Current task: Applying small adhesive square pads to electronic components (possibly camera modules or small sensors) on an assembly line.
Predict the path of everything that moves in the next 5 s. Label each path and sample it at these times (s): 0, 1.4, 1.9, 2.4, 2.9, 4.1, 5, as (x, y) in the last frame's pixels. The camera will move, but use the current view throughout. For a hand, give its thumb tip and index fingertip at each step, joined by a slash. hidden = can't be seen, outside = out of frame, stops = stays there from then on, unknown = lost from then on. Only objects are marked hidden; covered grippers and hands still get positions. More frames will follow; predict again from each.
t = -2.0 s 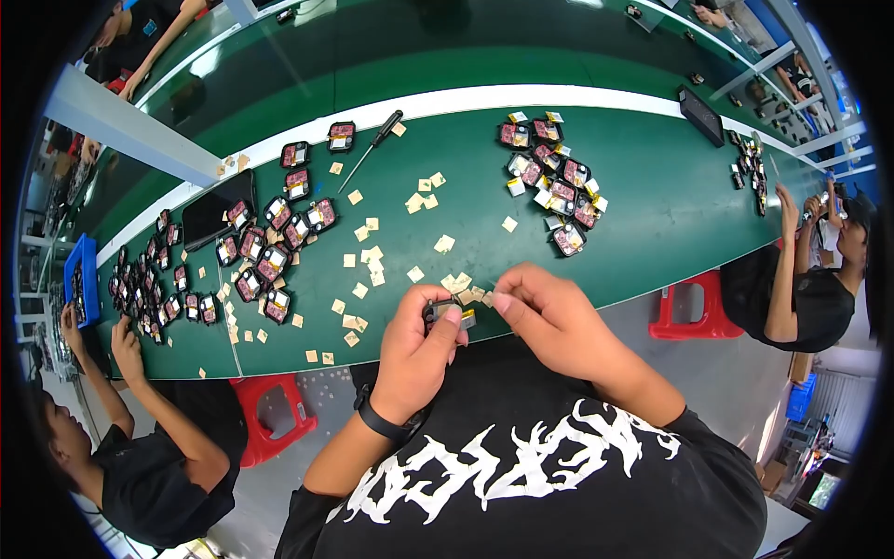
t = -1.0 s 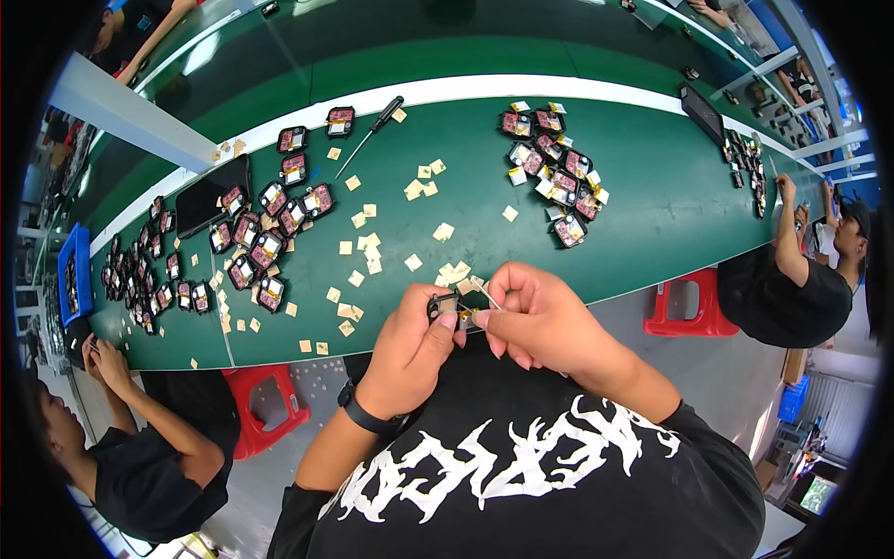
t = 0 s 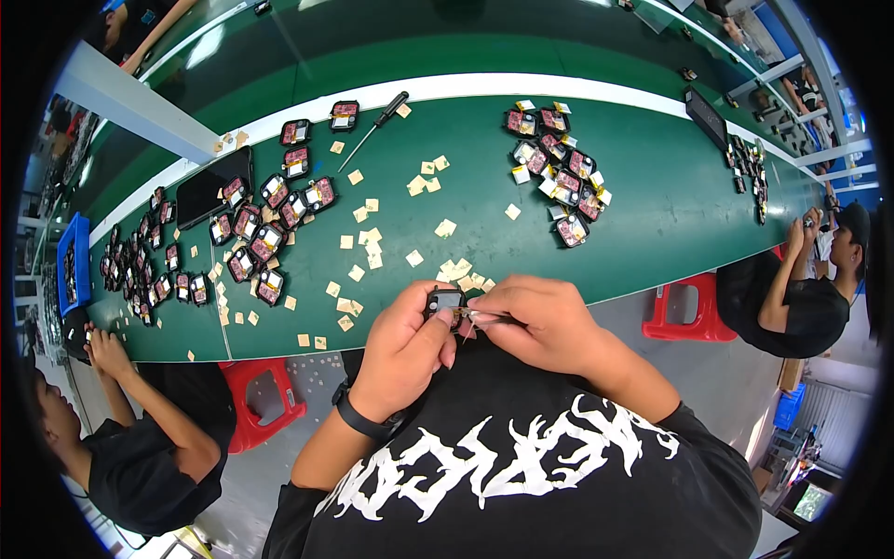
black module with pink circuit board: (446, 302) (448, 323) (421, 315) (287, 300) (207, 275) (212, 263) (212, 263)
black module with pink circuit board: (571, 229) (571, 229) (578, 236) (574, 233) (554, 243) (439, 285) (444, 295)
thin metal tweezers: (494, 319) hidden hidden hidden hidden hidden (491, 296)
left hand: (444, 310)/(457, 295) (447, 340)/(460, 325) (424, 309)/(437, 307) (296, 305)/(289, 292) (201, 285)/(182, 272) (443, 298)/(434, 255) (444, 309)/(445, 263)
right hand: (482, 325)/(475, 303) (453, 326)/(468, 314) (560, 240)/(574, 229) (564, 239)/(584, 212) (544, 260)/(566, 227) (484, 292)/(518, 322) (470, 309)/(488, 301)

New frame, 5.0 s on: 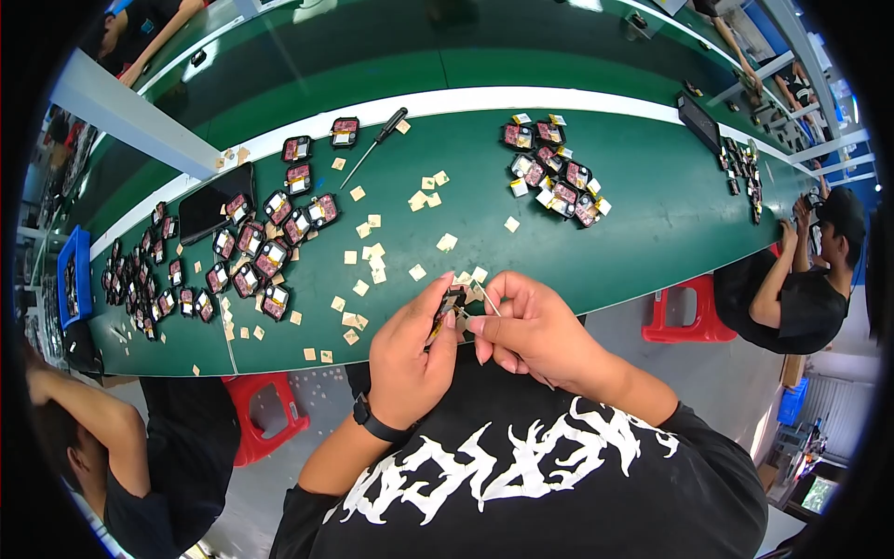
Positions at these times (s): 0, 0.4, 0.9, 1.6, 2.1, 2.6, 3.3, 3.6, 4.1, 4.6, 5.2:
black module with pink circuit board: (448, 307) (447, 309) (452, 321) (454, 326) (457, 322) (458, 318) (458, 322) (461, 323) (466, 326) (455, 330) (422, 353)
black module with pink circuit board: (585, 210) (585, 210) (585, 210) (585, 210) (585, 210) (585, 210) (585, 210) (585, 210) (585, 210) (585, 210) (588, 231)
thin metal tweezers: (493, 307) (496, 309) (504, 313) (508, 324) (507, 321) (508, 313) (508, 331) (511, 325) hidden hidden hidden
left hand: (447, 321)/(448, 277) (453, 323)/(449, 278) (458, 332)/(454, 304) (457, 328)/(456, 310) (458, 330)/(462, 310) (458, 326)/(461, 306) (460, 321)/(461, 306) (467, 330)/(470, 313) (467, 339)/(474, 313) (460, 337)/(464, 307) (425, 370)/(439, 314)
right hand: (473, 321)/(490, 312) (484, 321)/(489, 298) (481, 330)/(490, 320) (483, 332)/(491, 324) (488, 323)/(489, 318) (480, 321)/(480, 319) (485, 331)/(483, 318) (486, 330)/(481, 321) (477, 324)/(491, 316) (504, 299)/(503, 302) (570, 235)/(583, 212)

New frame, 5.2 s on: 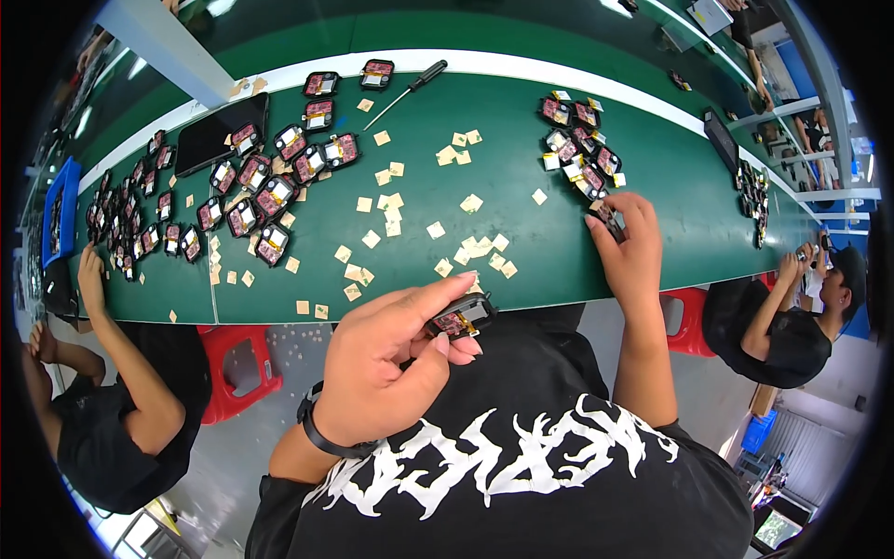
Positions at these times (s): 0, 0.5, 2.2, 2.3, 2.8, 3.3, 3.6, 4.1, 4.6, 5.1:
black module with pink circuit board: (460, 316) (186, 247) (186, 202) stops
black module with pink circuit board: (610, 221) (569, 226) (478, 264) (477, 264) (490, 270) (484, 270) (481, 267) (474, 268) stops
thin metal tweezers: hidden hidden (525, 265) (522, 275) (524, 308) (522, 316) (514, 285) (518, 287) stops
left hand: (443, 339)/(469, 277) (183, 250)/(172, 239) (475, 278)/(479, 247) (476, 277)/(478, 248) (474, 283)/(477, 257) (468, 284)/(471, 260) (466, 282)/(467, 257) (466, 278)/(461, 249) (470, 276)/(469, 255) (471, 274)/(471, 260)
right hand: (593, 222)/(609, 201) (581, 255)/(576, 235) (522, 272)/(521, 276) (514, 282)/(515, 278) (500, 285)/(509, 284) (497, 288)/(508, 287) (494, 286)/(508, 286) (487, 298)/(498, 284) (497, 292)/(499, 273) (496, 282)/(503, 271)

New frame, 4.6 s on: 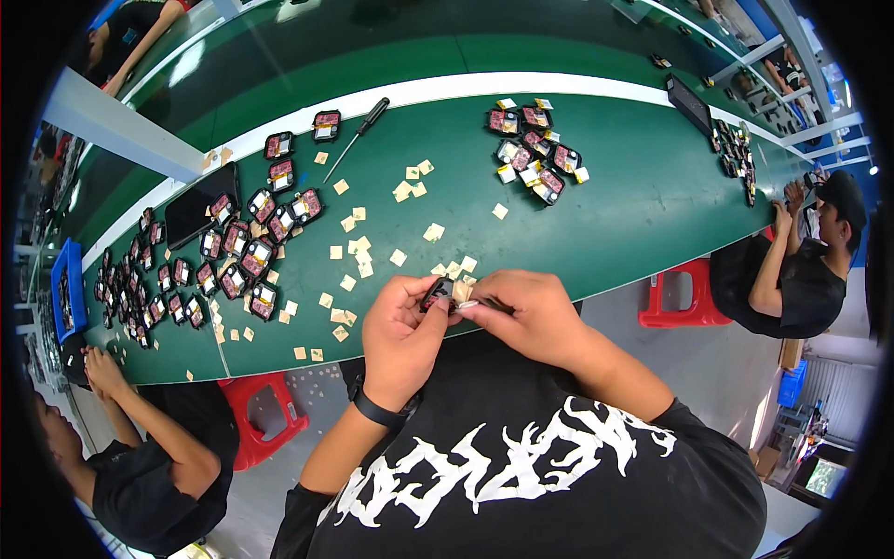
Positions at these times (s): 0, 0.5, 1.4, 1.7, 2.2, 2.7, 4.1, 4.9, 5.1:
black module with pink circuit board: (437, 295) (437, 295) (431, 287) (431, 285) (429, 288) (432, 291) (251, 272) (194, 238) (205, 237)
black module with pink circuit board: (548, 186) (548, 186) (548, 186) (548, 186) (548, 186) (548, 186) (548, 205) (503, 250) (474, 270)
thin metal tweezers: (493, 303) (493, 299) hidden hidden (480, 263) hidden hidden hidden hidden
left hand: (443, 300)/(439, 280) (443, 298)/(441, 284) (435, 294)/(434, 274) (435, 296)/(432, 273) (429, 298)/(432, 276) (421, 283)/(427, 279) (251, 278)/(240, 257) (206, 254)/(178, 235) (380, 285)/(360, 234)
right hand: (470, 311)/(468, 292) (468, 301)/(473, 289) (453, 288)/(451, 292) (446, 282)/(447, 291) (438, 284)/(447, 278) (440, 297)/(444, 292) (533, 234)/(553, 223) (503, 281)/(524, 270) (482, 298)/(502, 286)

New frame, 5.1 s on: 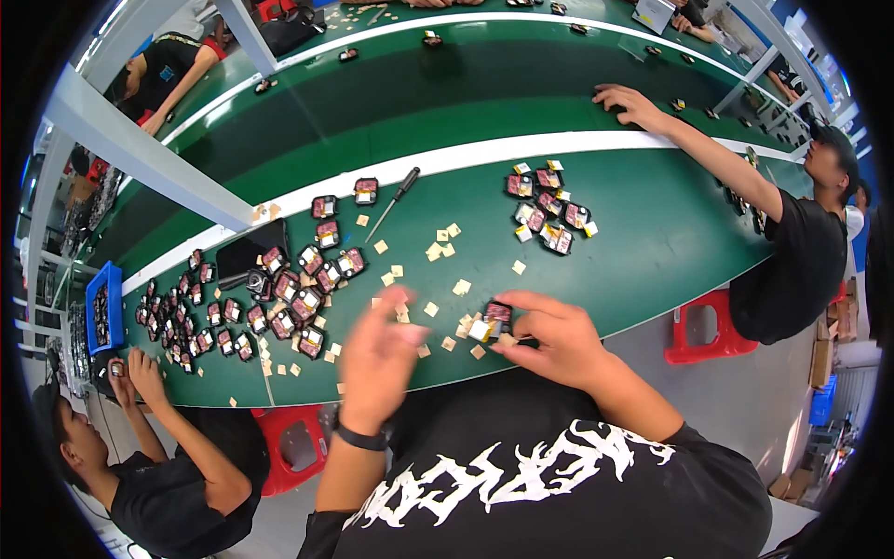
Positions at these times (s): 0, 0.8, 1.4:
black module with pink circuit board: (496, 319) (458, 322) (462, 326)
left hand: (416, 332)/(399, 288) (457, 320)/(456, 312) (460, 337)/(453, 311)
right hand: (503, 343)/(521, 332) (505, 340)/(503, 338) (487, 348)/(498, 347)

